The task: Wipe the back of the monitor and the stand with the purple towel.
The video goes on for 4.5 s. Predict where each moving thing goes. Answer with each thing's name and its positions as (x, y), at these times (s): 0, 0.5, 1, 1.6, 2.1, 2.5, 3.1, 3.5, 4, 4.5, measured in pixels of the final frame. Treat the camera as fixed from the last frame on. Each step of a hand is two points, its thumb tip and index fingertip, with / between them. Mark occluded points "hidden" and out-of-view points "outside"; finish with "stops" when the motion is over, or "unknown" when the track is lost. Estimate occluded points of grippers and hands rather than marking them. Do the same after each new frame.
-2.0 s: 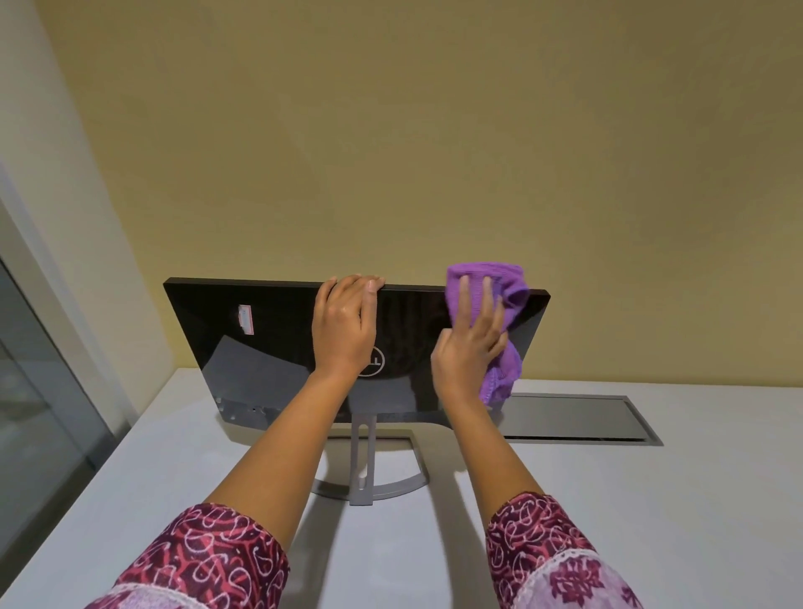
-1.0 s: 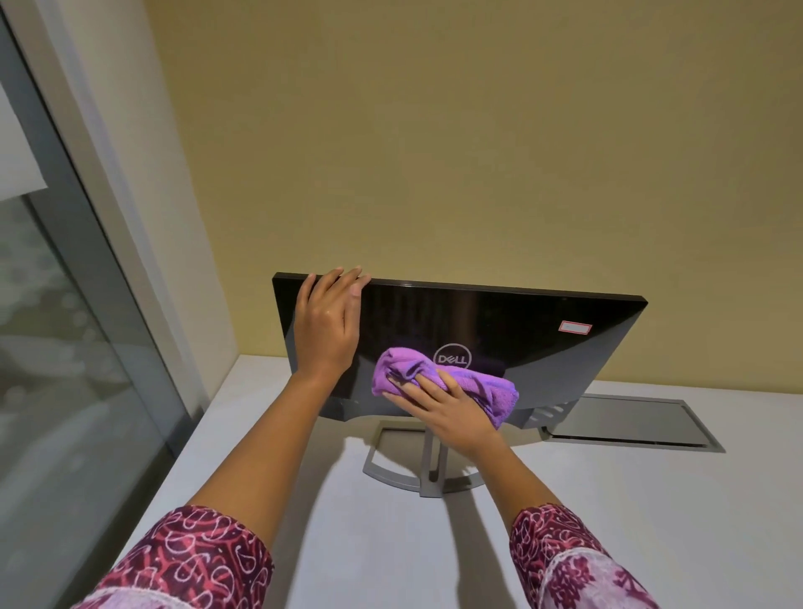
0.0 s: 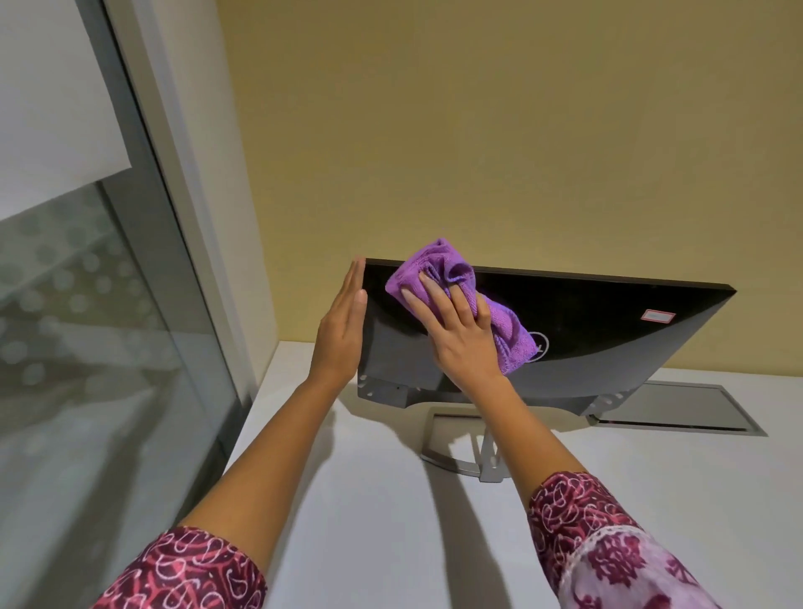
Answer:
purple towel: (462, 304) (425, 380) (410, 373) (402, 387) (447, 417) (402, 391) (487, 436) (454, 343) (450, 420) (429, 348)
left hand: (359, 288)/(359, 258) (316, 287)/(356, 278) (314, 292)/(354, 286) (317, 296)/(354, 286) (318, 300)/(354, 290) (319, 314)/(354, 308) (326, 316)/(352, 306) (332, 306)/(353, 296) stops
right hand: (449, 329)/(410, 286) (434, 414)/(388, 385) (416, 414)/(376, 392) (382, 409)/(348, 381) (424, 440)/(392, 410) (389, 417)/(350, 390) (462, 454)/(433, 409) (443, 358)/(420, 313) (420, 438)/(392, 403) (412, 367)/(381, 325)

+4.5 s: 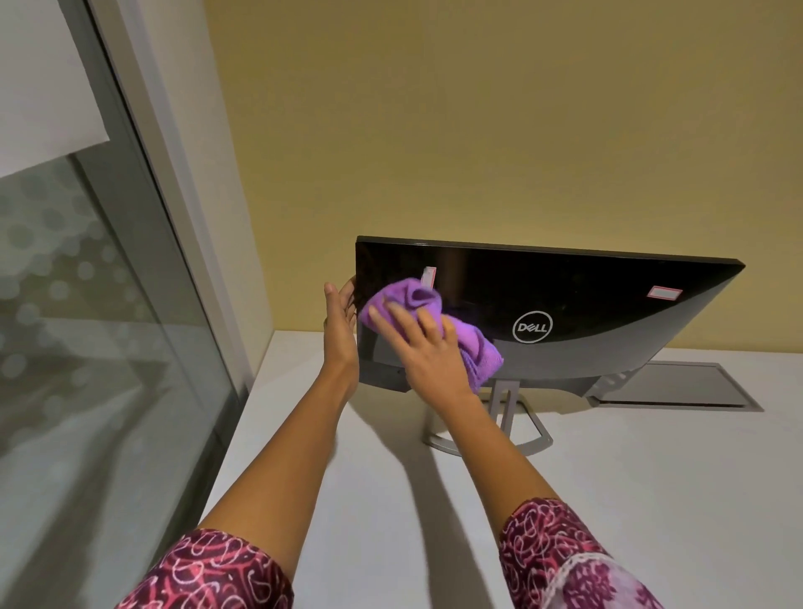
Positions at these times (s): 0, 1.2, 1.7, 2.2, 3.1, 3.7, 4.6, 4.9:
purple towel: (432, 330) (557, 318) (576, 347) (586, 357) (604, 324) (716, 300) (601, 361) (593, 381)
left hand: (332, 286)/(353, 278) (468, 255)/(466, 241) (470, 250)/(468, 247) (470, 251)/(467, 250) (572, 240)/(566, 253) (638, 240)/(630, 257) (632, 251)/(632, 249) (633, 252)/(633, 249)
right hand: (414, 350)/(382, 307) (537, 314)/(578, 274) (553, 339)/(590, 303) (565, 350)/(612, 315) (590, 328)/(610, 284) (700, 289)/(729, 251) (599, 351)/(632, 330) (621, 373)/(643, 368)

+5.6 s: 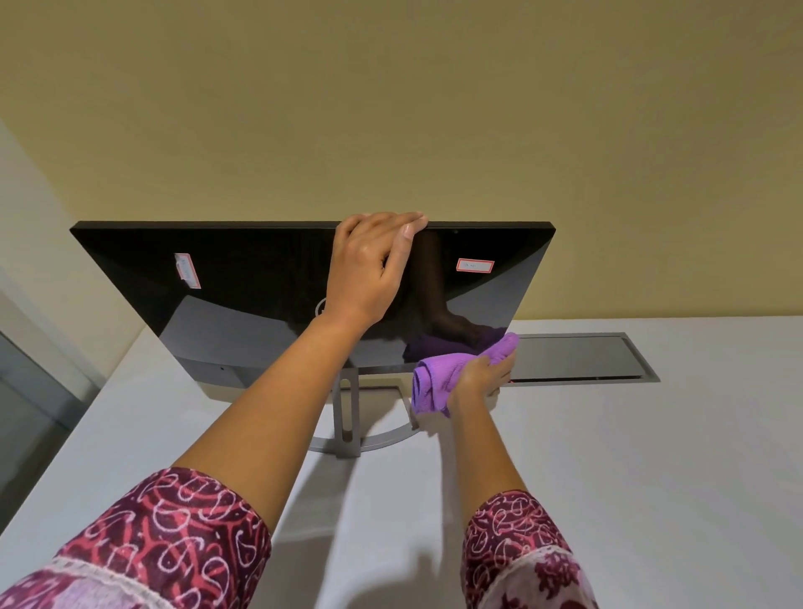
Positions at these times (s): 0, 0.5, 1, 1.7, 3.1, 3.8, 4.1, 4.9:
purple towel: (458, 370) (355, 394) (383, 436) (387, 429) (384, 425) (340, 434) (301, 436) (234, 426)
left hand: (401, 221)/(422, 219) (400, 222)/(420, 219) (402, 226)/(422, 218) (403, 228)/(422, 216) (404, 227)/(422, 216) (283, 235)/(302, 215) (237, 234)/(261, 212) (158, 234)/(192, 212)
right hand: (488, 357)/(510, 352) (376, 364)/(377, 368) (391, 383)/(407, 371) (381, 383)/(391, 371) (369, 382)/(373, 373) (348, 384)/(365, 381) (309, 398)/(330, 388) (247, 400)/(247, 379)

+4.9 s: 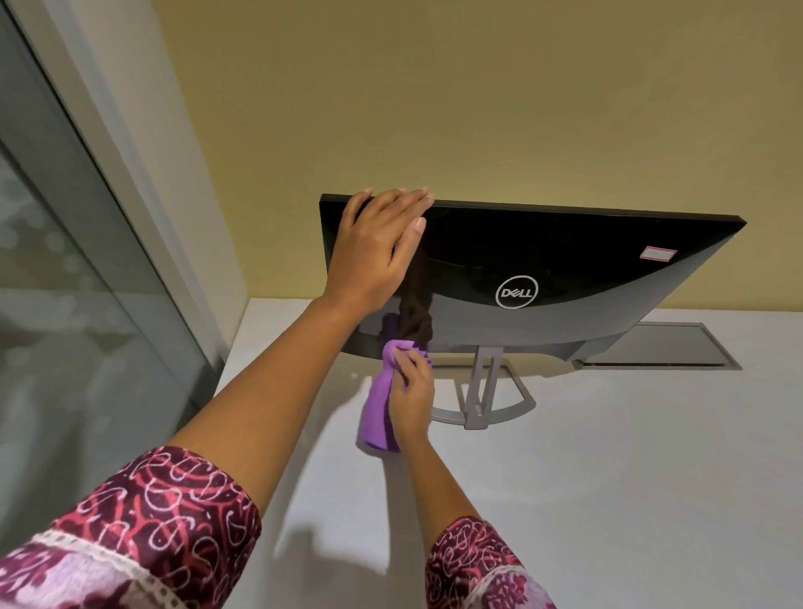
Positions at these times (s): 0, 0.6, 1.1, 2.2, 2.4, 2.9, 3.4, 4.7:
purple towel: (388, 397) (388, 403) (389, 369) (468, 382) (466, 387) (444, 413) (492, 381) (483, 458)
left hand: (413, 214)/(425, 193) (413, 218)/(425, 193) (411, 217)/(426, 194) (381, 218)/(392, 189) (364, 218)/(371, 187) (367, 221)/(366, 187) (435, 240)/(430, 195) (484, 243)/(476, 197)
right hand: (399, 373)/(394, 353) (392, 378)/(391, 356) (341, 374)/(329, 360) (438, 396)/(441, 346) (412, 367)/(433, 348) (439, 375)/(447, 367) (460, 387)/(474, 355) (471, 408)/(465, 398)

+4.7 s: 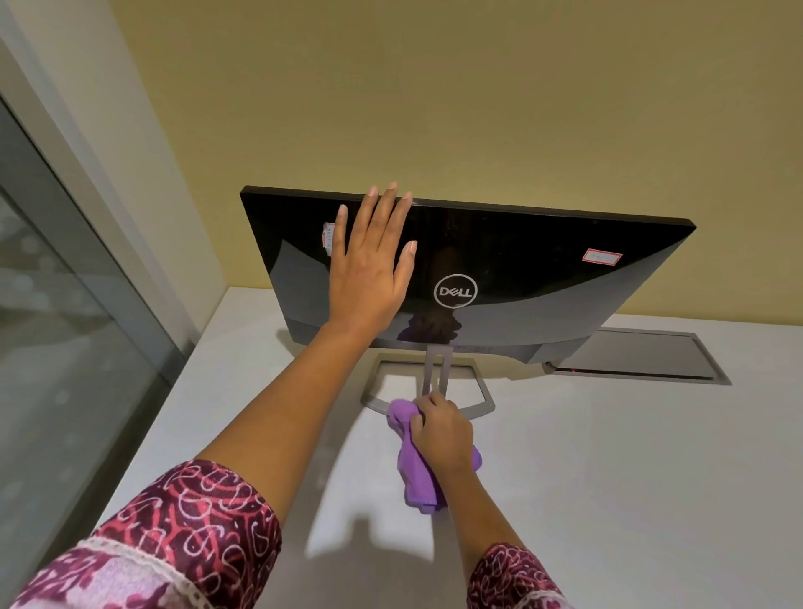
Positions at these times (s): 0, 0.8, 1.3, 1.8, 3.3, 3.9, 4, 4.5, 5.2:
purple towel: (424, 456) (409, 430) (401, 442) (426, 441) (471, 452) (467, 454) (470, 439) (470, 428) (451, 447)
left hand: (407, 237)/(398, 190) (404, 238)/(397, 191) (409, 236)/(399, 191) (409, 237)/(398, 192) (458, 237)/(447, 195) stops
right hand: (416, 405)/(415, 395) (398, 445)/(377, 411) (392, 410)/(381, 396) (415, 447)/(394, 418) (475, 403)/(473, 395) (459, 416)/(455, 401) (466, 406)/(466, 391) (469, 398)/(468, 385) (433, 444)/(435, 401)

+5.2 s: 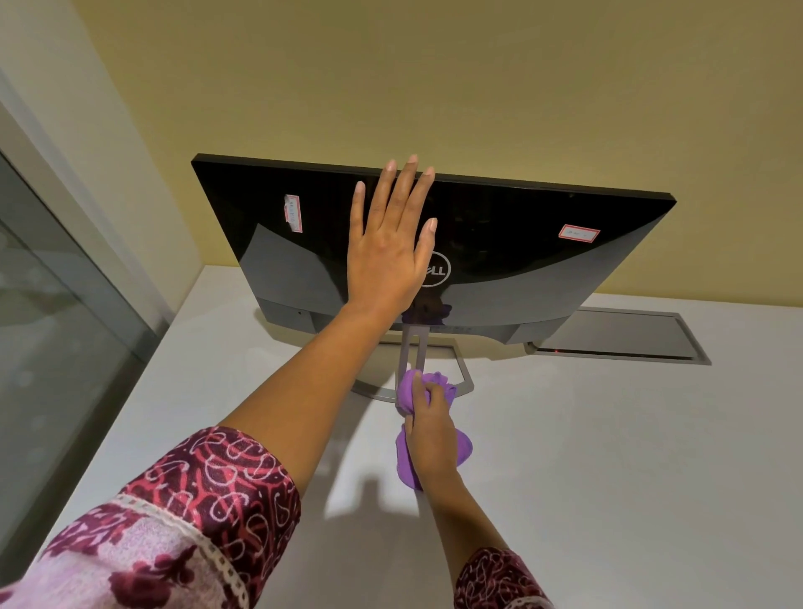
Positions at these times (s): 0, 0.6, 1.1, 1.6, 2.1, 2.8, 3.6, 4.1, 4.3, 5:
purple towel: (428, 427) (445, 427) (427, 412) (415, 430) (416, 436) (414, 440) (449, 337) (437, 224) (507, 230) (497, 219)
left hand: (426, 215)/(417, 165) (428, 217)/(418, 166) (427, 216)/(419, 165) (426, 217)/(418, 166) (426, 214)/(418, 165) (400, 208)/(390, 156) (398, 202)/(389, 166) (394, 178)/(362, 129) (401, 180)/(366, 132) (405, 197)/(392, 170)
right hand: (411, 425)/(414, 381) (417, 418)/(414, 382) (408, 405)/(414, 374) (406, 423)/(413, 384) (409, 410)/(417, 389) (410, 420)/(409, 387) (464, 322)/(467, 296) (407, 241)/(409, 170) (485, 242)/(499, 174) (469, 226)/(464, 161)

